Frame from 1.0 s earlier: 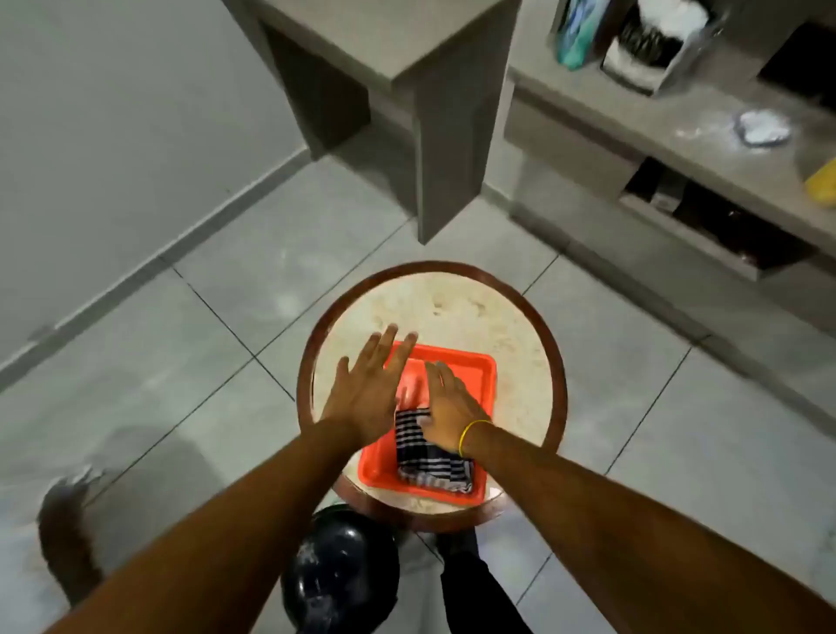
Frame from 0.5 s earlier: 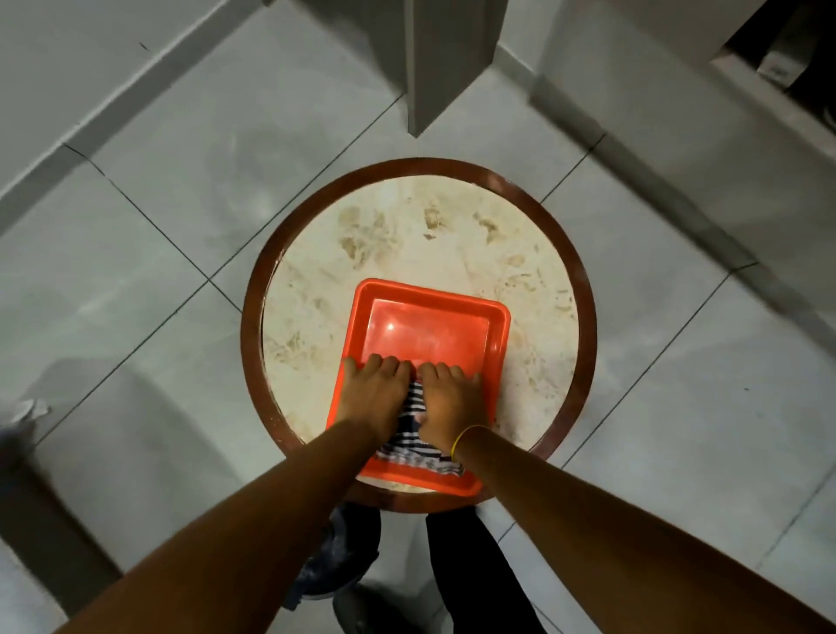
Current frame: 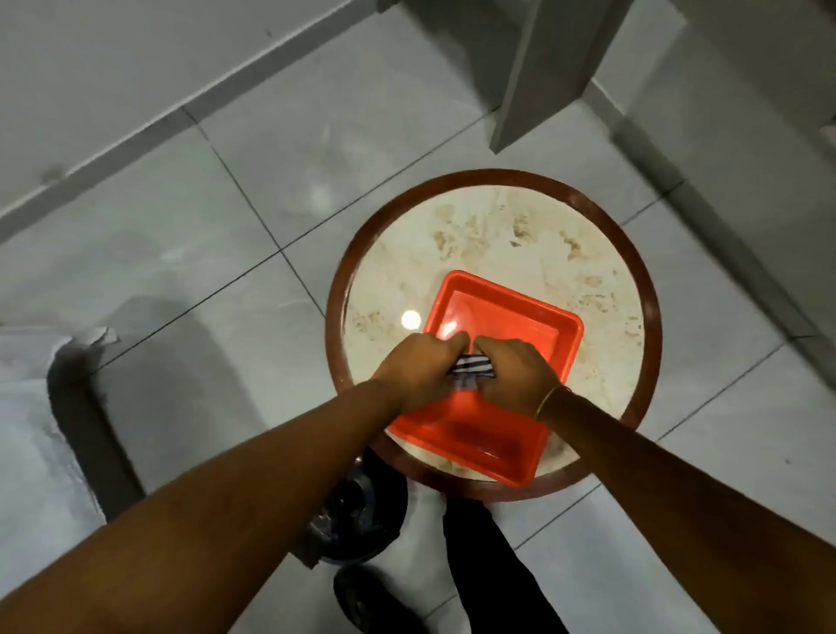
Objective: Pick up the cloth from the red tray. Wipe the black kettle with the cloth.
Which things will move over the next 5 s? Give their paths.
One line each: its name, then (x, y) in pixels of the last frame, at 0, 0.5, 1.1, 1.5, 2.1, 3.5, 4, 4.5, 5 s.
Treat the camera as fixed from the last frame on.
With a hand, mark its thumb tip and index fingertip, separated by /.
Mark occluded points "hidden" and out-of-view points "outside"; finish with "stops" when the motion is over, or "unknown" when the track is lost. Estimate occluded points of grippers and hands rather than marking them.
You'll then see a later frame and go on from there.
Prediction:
black and white checkered cloth: (470, 369) (214, 408) (314, 486) (317, 483) (317, 505) (351, 492) (344, 517) (332, 522) (331, 512)
left hand: (454, 374)/(454, 352) (211, 415)/(218, 373) (313, 541)/(294, 514) (283, 541)/(307, 541) (283, 544)/(306, 544) (284, 547)/(303, 545) (284, 549)/(304, 546) (284, 549)/(304, 549) (291, 548)/(304, 550)
right hand: (478, 381)/(480, 368) (255, 399)/(216, 377) (340, 522)/(315, 472) (297, 491)/(300, 452) (307, 534)/(282, 507) (376, 508)/(350, 533) (343, 542)/(312, 514) (315, 530)/(316, 481) (333, 544)/(303, 509)

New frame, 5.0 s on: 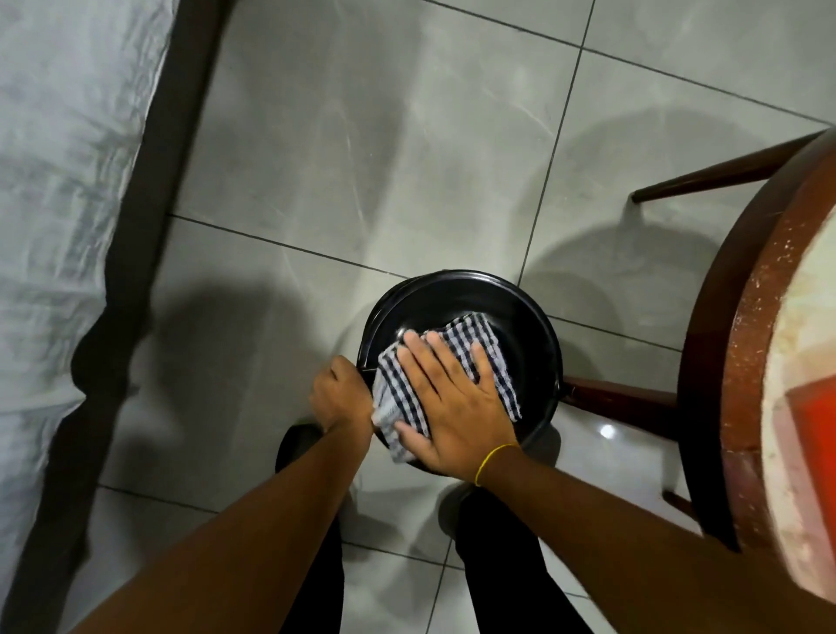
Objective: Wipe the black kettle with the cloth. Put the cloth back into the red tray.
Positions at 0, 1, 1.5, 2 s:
black and white checkered cloth: (444, 386) (503, 372) (496, 400) outside
left hand: (336, 367)/(351, 386) (489, 347)/(521, 290) (480, 370)/(531, 351) outside
right hand: (399, 419)/(410, 345) (487, 405)/(535, 409) (515, 409)/(524, 411) outside

